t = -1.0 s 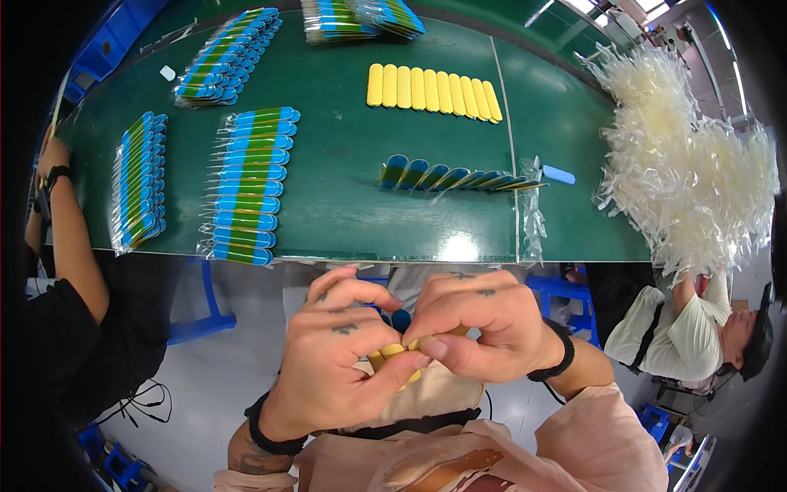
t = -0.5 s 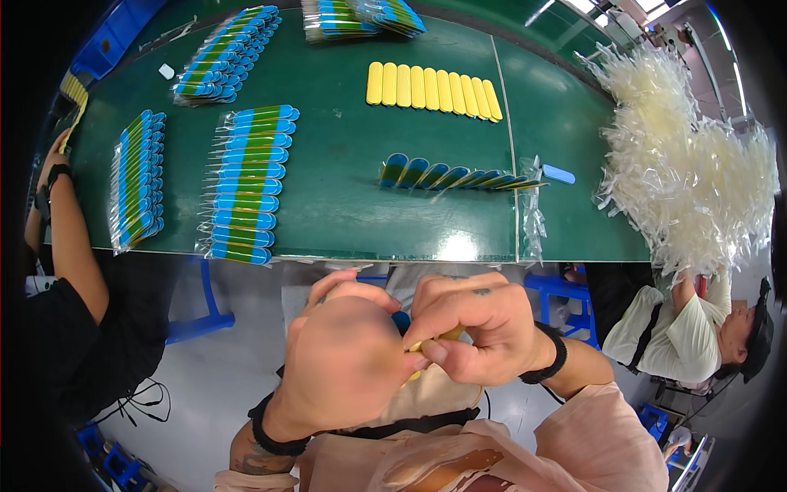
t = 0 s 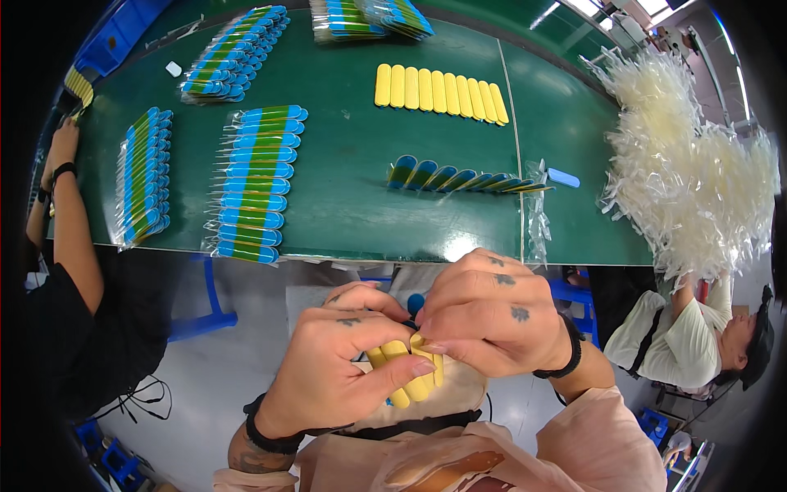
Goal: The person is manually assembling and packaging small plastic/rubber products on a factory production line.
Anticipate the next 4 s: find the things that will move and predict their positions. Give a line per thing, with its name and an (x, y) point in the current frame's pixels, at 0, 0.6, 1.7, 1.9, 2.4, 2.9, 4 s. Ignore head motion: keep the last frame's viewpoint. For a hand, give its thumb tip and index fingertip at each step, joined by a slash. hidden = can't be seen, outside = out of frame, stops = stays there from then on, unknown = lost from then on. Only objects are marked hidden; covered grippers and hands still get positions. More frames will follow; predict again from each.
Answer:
strip of yellow and blue nail files: (407, 370) (412, 372) (429, 357) (401, 332) (343, 342) (422, 368) (415, 336)
left hand: (427, 374)/(411, 347) (430, 373)/(416, 353) (434, 334)/(426, 329) (354, 312)/(351, 297) (310, 334)/(312, 317) (414, 367)/(424, 341) (401, 338)/(395, 339)
right hand: (430, 344)/(425, 329) (432, 341)/(428, 338) (448, 338)/(450, 329) (479, 383)/(491, 386) (667, 181)/(669, 179) (521, 371)/(514, 267) (453, 328)/(427, 295)

